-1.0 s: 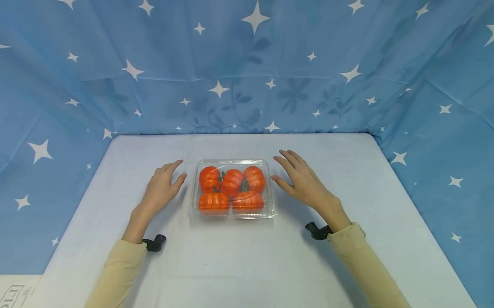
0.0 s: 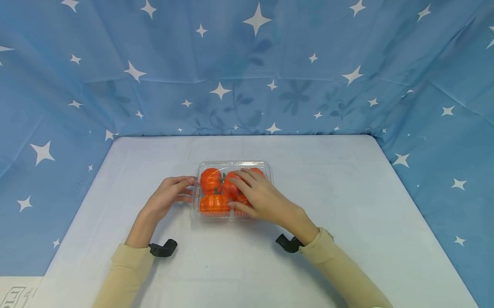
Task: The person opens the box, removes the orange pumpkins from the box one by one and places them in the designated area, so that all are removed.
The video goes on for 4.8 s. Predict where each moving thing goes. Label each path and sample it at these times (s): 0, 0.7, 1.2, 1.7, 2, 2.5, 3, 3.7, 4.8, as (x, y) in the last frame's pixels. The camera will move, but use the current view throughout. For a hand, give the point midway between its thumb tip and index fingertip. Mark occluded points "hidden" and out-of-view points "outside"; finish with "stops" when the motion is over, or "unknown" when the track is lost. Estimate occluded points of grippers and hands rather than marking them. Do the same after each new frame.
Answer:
right hand: (233, 193) (211, 211) (207, 209) (208, 203) (207, 202) (207, 204) (213, 207) (234, 208) (258, 206)

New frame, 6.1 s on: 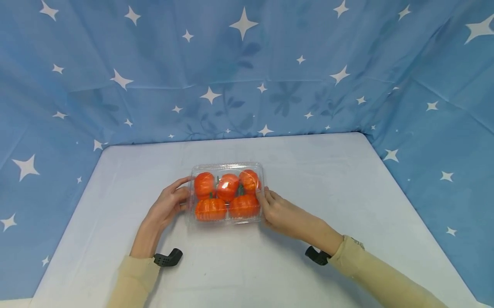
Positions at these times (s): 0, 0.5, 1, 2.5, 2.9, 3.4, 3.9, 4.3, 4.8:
right hand: (264, 204) (264, 197) (266, 181) (263, 144) (260, 151) (258, 160) (258, 162) (260, 164) (265, 170)

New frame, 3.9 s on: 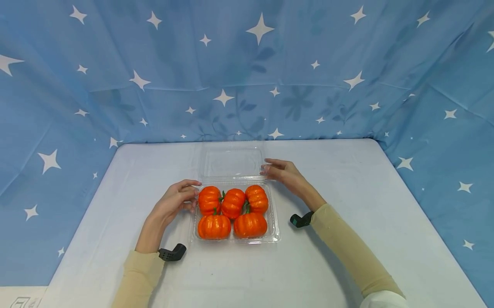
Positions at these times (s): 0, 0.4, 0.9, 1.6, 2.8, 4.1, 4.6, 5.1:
small orange pumpkin: (257, 198) (257, 198) (257, 198) (257, 198) (256, 200) (266, 189) (277, 177) (286, 170)
right hand: (269, 165) (270, 167) (276, 173) (263, 195) (259, 202) (275, 190) (285, 179) (295, 172)

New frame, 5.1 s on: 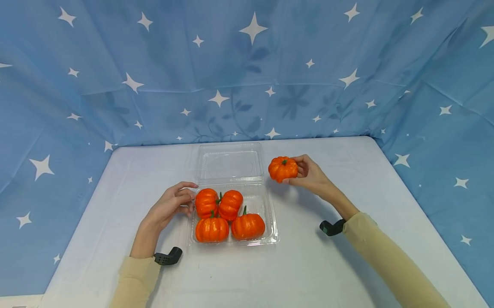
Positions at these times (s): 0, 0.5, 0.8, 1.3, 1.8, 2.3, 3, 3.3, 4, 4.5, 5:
small orange pumpkin: (283, 169) (286, 166) (289, 163) stops
right hand: (292, 171) (295, 166) (297, 164) (297, 162) (298, 163) (301, 164) (306, 166) (307, 167) (295, 182) (279, 195) (261, 210)

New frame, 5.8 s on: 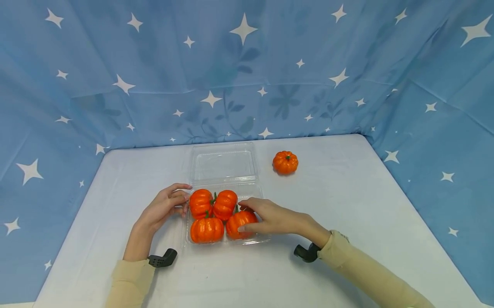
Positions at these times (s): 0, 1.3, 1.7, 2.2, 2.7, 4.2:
small orange pumpkin: (242, 225) (239, 225) (239, 226) (240, 225) (241, 224) (260, 191)
right hand: (242, 220) (239, 225) (238, 226) (243, 227) (244, 225) (266, 194)

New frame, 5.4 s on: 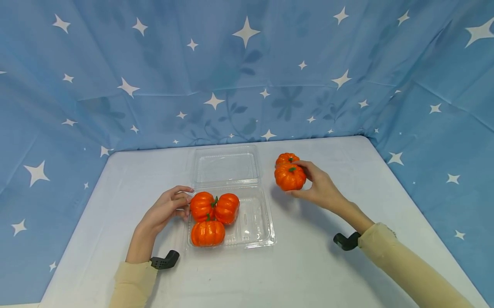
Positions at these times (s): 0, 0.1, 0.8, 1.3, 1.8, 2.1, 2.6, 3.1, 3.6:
small orange pumpkin: (290, 176) (293, 176) (309, 170) (314, 167) (316, 163) (314, 162) stops
right hand: (296, 178) (299, 178) (316, 172) (322, 168) (323, 163) (321, 162) stops

